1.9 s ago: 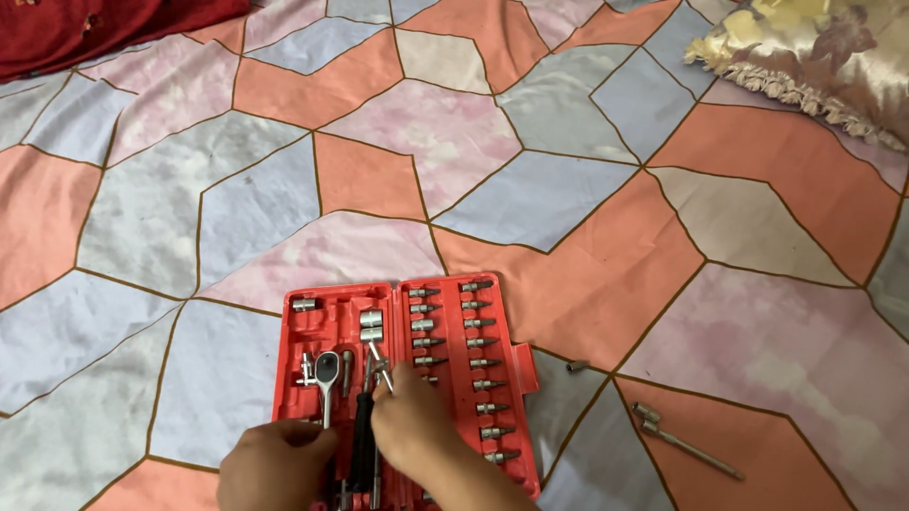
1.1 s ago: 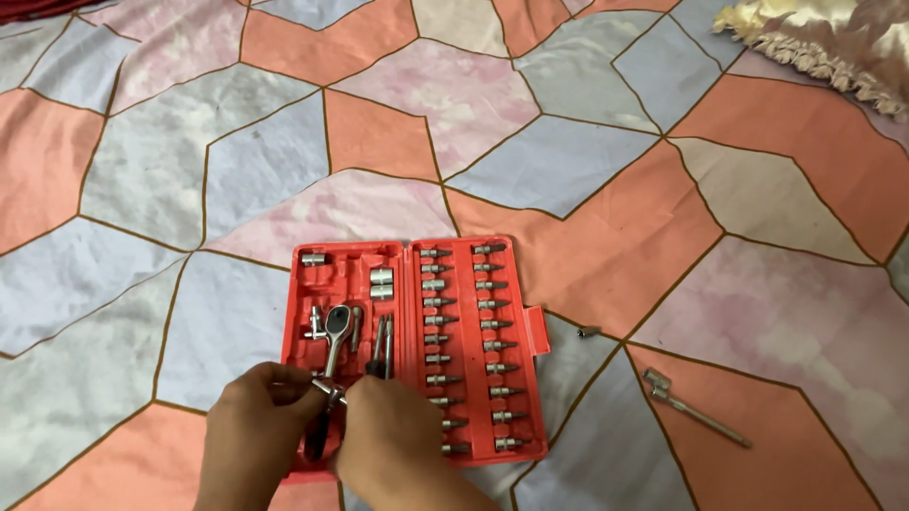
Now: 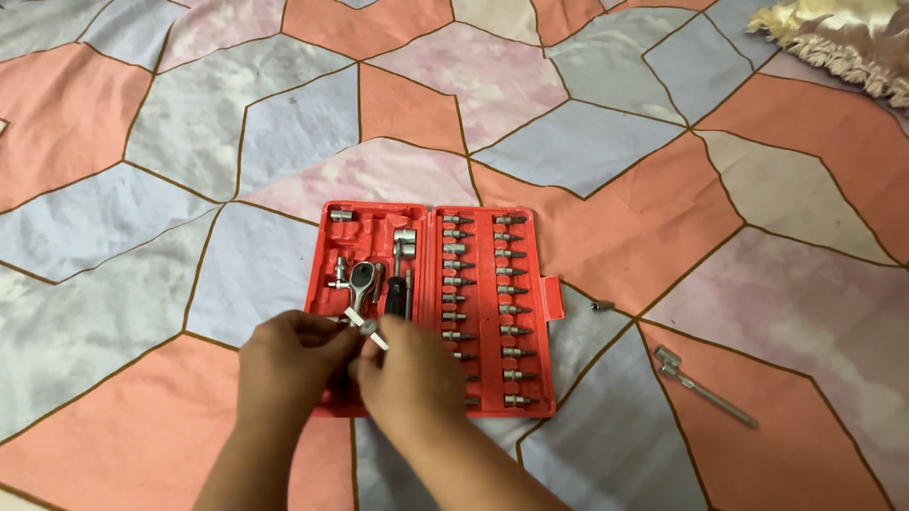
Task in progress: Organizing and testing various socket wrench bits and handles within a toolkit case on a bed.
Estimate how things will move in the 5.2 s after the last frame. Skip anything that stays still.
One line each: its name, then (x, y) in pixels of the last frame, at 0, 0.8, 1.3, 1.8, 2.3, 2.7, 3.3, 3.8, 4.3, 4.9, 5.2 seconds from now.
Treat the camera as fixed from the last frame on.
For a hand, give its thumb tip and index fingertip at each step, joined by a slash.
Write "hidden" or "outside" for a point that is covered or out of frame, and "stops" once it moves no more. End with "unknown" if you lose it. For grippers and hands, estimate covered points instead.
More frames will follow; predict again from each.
red plastic toolkit case: (429, 309) (429, 309) (429, 309) (429, 309) (429, 309) (438, 330) (434, 324) (434, 322) (431, 319) (402, 326) (402, 326)
steel sliding T-handle bar: (371, 332) (424, 282) (425, 280) (413, 283) (399, 297) (388, 325) (356, 376) (348, 373) (348, 365) (383, 317) (396, 309)
small steel hex key: hidden hidden hidden hidden (341, 324) (342, 363) (318, 413) (318, 408) (316, 404) (271, 332) (308, 302)
left hand: (354, 332)/(332, 335) (384, 303)/(362, 311) (385, 306)/(357, 315) (376, 300)/(343, 309) (310, 307)/(262, 300) (336, 345)/(317, 344) (328, 366)/(330, 377) (319, 387)/(328, 380) (311, 373)/(326, 373) (302, 315)/(297, 312) (338, 289)/(336, 282)
right hand: (364, 359)/(377, 352) (387, 300)/(406, 302) (382, 295)/(405, 296) (370, 292)/(389, 295) (346, 305)/(363, 315) (341, 347)/(368, 354) (317, 401)/(346, 401) (316, 413)/(371, 397) (312, 396)/(343, 393) (383, 338)/(394, 316) (398, 334)/(408, 305)

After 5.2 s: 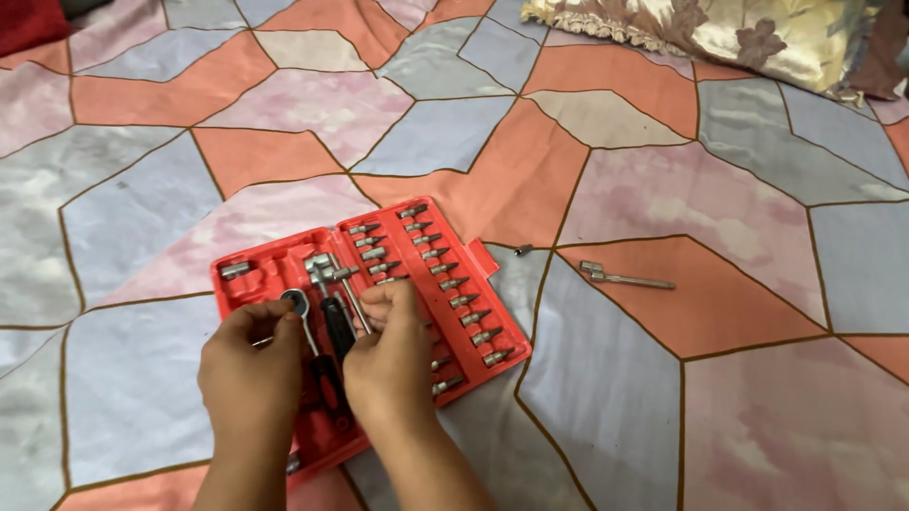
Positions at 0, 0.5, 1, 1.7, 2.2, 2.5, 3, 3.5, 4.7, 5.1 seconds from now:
steel sliding T-handle bar: (358, 309) (356, 287) (344, 287) (357, 287) (326, 312) (325, 311) (343, 290) (349, 304) (356, 362) (356, 362)
small steel hex key: (263, 342) hidden hidden (303, 323) (304, 324) (301, 322) (304, 316) hidden hidden hidden
left hand: (292, 315)/(284, 313) (290, 318)/(286, 314) (313, 316)/(305, 318) (325, 313)/(304, 317) (329, 316)/(304, 317) (327, 316)/(303, 316) (326, 309)/(307, 313) (314, 312)/(302, 316) (417, 316)/(408, 304) (378, 300)/(372, 298)
right hand: (368, 333)/(369, 300) (357, 325)/(358, 306) (336, 330)/(339, 332) (585, 330)/(572, 331) (772, 397)/(741, 393) (736, 372)/(714, 367) (570, 348)/(562, 340) (354, 345)/(347, 341) (469, 323)/(504, 283) (451, 314)/(469, 307)

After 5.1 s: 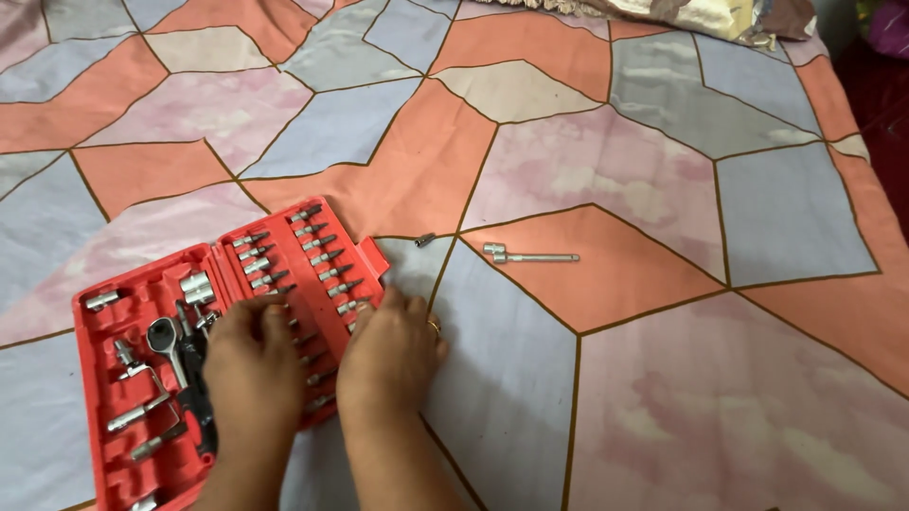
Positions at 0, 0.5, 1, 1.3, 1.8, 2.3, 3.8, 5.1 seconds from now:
red plastic toolkit case: (239, 352) (189, 365) (177, 374) (191, 367) (182, 363) (193, 370) (208, 367) (195, 357)
left hand: (276, 307)/(274, 306) (160, 351)/(106, 352) (140, 362)/(10, 400) (168, 387)/(44, 439) (171, 401)/(132, 449) (116, 460)/(145, 431) (154, 411)/(196, 444) (148, 407)/(187, 398)
right hand: (363, 312)/(385, 301) (329, 338)/(357, 332) (326, 338)/(344, 345) (295, 321)/(306, 305) (168, 453)/(150, 377) (186, 476)/(157, 394) (166, 452)/(157, 405) (129, 431)/(170, 350)

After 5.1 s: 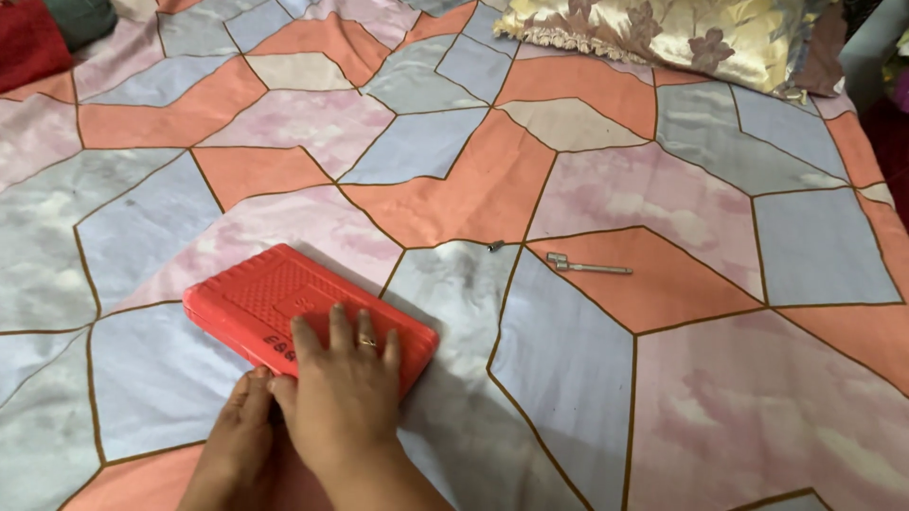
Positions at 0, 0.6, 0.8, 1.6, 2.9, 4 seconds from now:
red plastic toolkit case: (310, 329) (316, 325) (323, 328) (314, 312) (802, 66) (696, 250)
left hand: (261, 371)/(287, 368) (277, 343)/(301, 320) (283, 345)/(307, 315) (316, 325)/(310, 351) (782, 35)/(729, 104) (670, 241)/(656, 265)
right hand: (275, 379)/(305, 318) (282, 359)/(304, 318) (289, 350)/(305, 316) (338, 380)/(335, 314) outside (734, 207)/(746, 203)

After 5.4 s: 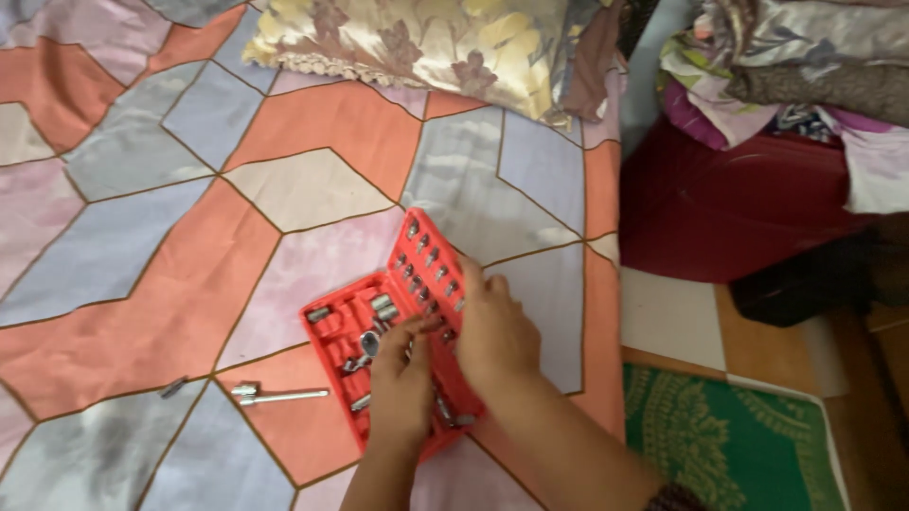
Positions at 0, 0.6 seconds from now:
right hand: (472, 316)/(466, 264) (480, 319)/(487, 261)

